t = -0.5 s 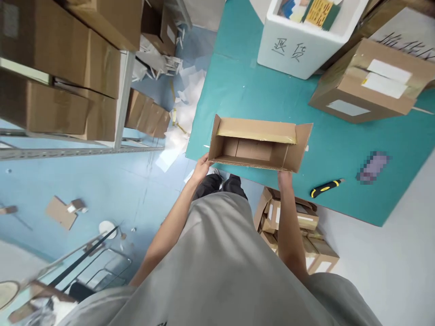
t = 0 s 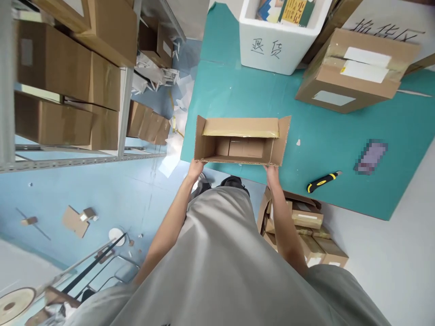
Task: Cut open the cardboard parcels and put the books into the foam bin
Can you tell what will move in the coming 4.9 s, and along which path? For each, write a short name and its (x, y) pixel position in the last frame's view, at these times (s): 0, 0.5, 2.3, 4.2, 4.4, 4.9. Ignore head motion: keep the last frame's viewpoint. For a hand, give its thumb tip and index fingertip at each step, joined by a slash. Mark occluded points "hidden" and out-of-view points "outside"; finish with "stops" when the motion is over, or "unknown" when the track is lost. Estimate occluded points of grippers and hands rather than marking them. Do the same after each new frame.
empty cardboard box with open flaps: (239, 142) (238, 140) (239, 137) (228, 142) (225, 135) (262, 128)
left hand: (209, 157)/(209, 155) (215, 160)/(214, 159) (208, 137)/(217, 143) (199, 140)/(198, 135) (192, 137)/(194, 132) (220, 171)/(228, 162)
right hand: (267, 162)/(265, 157) (266, 159)/(265, 152) (256, 164)/(254, 163) (265, 159)/(267, 162) (275, 159)/(275, 159) (231, 195)/(237, 184)

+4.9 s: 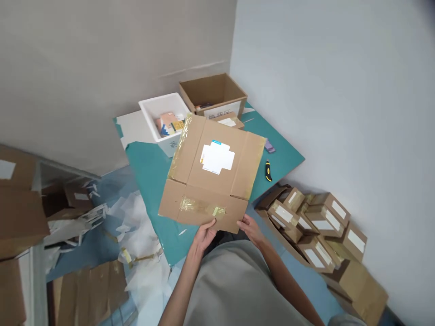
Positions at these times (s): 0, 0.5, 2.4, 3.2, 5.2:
empty cardboard box with open flaps: (213, 173) (257, 203) outside hidden hidden
taped cardboard parcel with white labels: (230, 122) (230, 122) (230, 122) (230, 122) (233, 152)
left hand: (215, 220)/(215, 210) (236, 224)/(234, 213) outside (274, 243)/(276, 237) (224, 162)/(221, 160)
right hand: (238, 222)/(234, 215) (276, 261)/(267, 255) outside (299, 264)/(295, 263) unknown

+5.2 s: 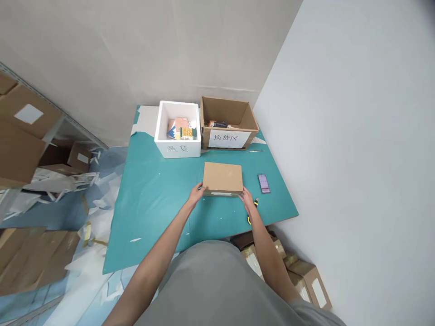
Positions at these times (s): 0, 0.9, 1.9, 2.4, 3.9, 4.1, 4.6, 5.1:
taped cardboard parcel with white labels: (223, 179) (196, 216) (185, 217) (178, 219) (178, 215) (176, 211) (169, 223) (193, 218)
left hand: (207, 187)/(206, 183) (169, 224)/(170, 216) (166, 231)/(167, 228) (161, 227)/(163, 222) (163, 233)/(164, 231) (164, 231)/(163, 228) (158, 218)/(156, 220) (204, 242)/(206, 222)

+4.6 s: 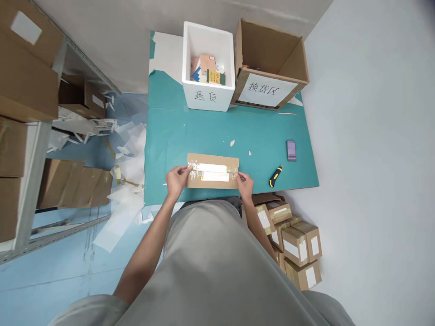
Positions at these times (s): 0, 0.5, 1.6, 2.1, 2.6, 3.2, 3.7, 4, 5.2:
taped cardboard parcel with white labels: (213, 171) (232, 170) (216, 174) (196, 175) (192, 177) (218, 175) (228, 166) (237, 170) (243, 170)
black and yellow utility knife: (275, 176) (275, 176) (275, 176) (275, 176) (275, 176) (275, 176) (275, 176) (275, 176) (281, 162)
left hand: (191, 167)/(188, 169) (243, 193)/(244, 177) (208, 173)/(191, 175) (172, 180)/(167, 188) (165, 181)/(167, 185) (203, 173)/(199, 175) (210, 182)/(207, 176) (222, 172)/(212, 164) (231, 173)/(227, 167)
right hand: (237, 174)/(236, 173) (260, 175)/(255, 177) (240, 175)/(238, 173) (198, 183)/(201, 177) (179, 196)/(178, 180) (240, 173)/(240, 172) (247, 186)/(248, 185) (260, 171)/(259, 171) (278, 162)/(277, 161)

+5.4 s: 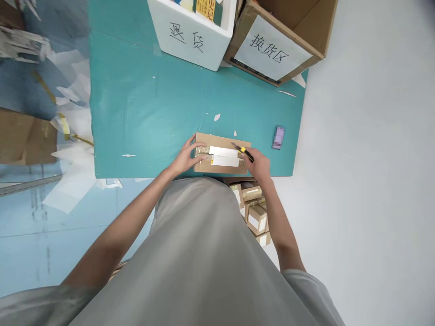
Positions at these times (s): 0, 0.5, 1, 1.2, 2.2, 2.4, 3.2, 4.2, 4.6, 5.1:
taped cardboard parcel with white labels: (222, 154) (220, 154) (220, 154) (221, 153) (221, 153) (221, 153) (200, 154) (210, 156) stops
black and yellow utility knife: (245, 152) (214, 154) (213, 154) (210, 153) (247, 159) (223, 153) (276, 156) (245, 157) (204, 170) (201, 170)
left hand: (207, 157)/(205, 147) (206, 157)/(206, 146) (206, 157)/(207, 146) (206, 157)/(206, 146) (208, 156)/(204, 145) (208, 155)/(204, 145) (178, 153)/(172, 142) (189, 146)/(189, 135) (191, 147)/(191, 140) (191, 147)/(192, 140)
right hand: (243, 154)/(242, 149) (213, 157)/(214, 153) (215, 156)/(212, 152) (217, 155)/(210, 150) (256, 162)/(249, 157) (234, 156)/(228, 153) (275, 159)/(275, 158) (237, 160)/(240, 161) (201, 177)/(205, 165) (197, 178)/(202, 166)

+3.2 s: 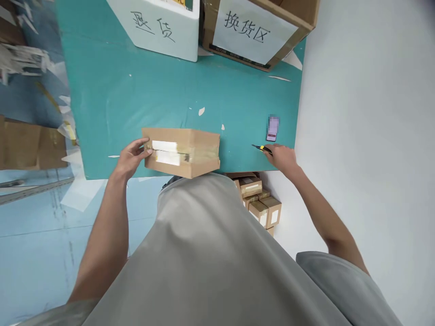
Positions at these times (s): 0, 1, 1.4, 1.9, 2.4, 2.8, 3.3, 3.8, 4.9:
taped cardboard parcel with white labels: (182, 151) (184, 153) (181, 153) (181, 154) (185, 156) (181, 155) (192, 149) stops
black and yellow utility knife: (265, 149) (221, 152) (175, 169) (172, 169) (172, 180) (185, 179) (220, 159) stops
left hand: (155, 151)/(151, 140) (157, 143)/(159, 132) (161, 144)/(162, 137) (162, 144)/(163, 137) (163, 144)/(165, 138) (158, 153)/(160, 135) (169, 152)/(167, 128) (170, 170)/(167, 150) (176, 181)/(158, 152)
right hand: (262, 152)/(264, 151) (212, 155)/(219, 155) (172, 175)/(180, 162) (167, 176)/(176, 163) (172, 192)/(178, 178) (182, 186)/(189, 174) (216, 161)/(224, 152) (215, 161)/(218, 152) (218, 161)/(219, 150)

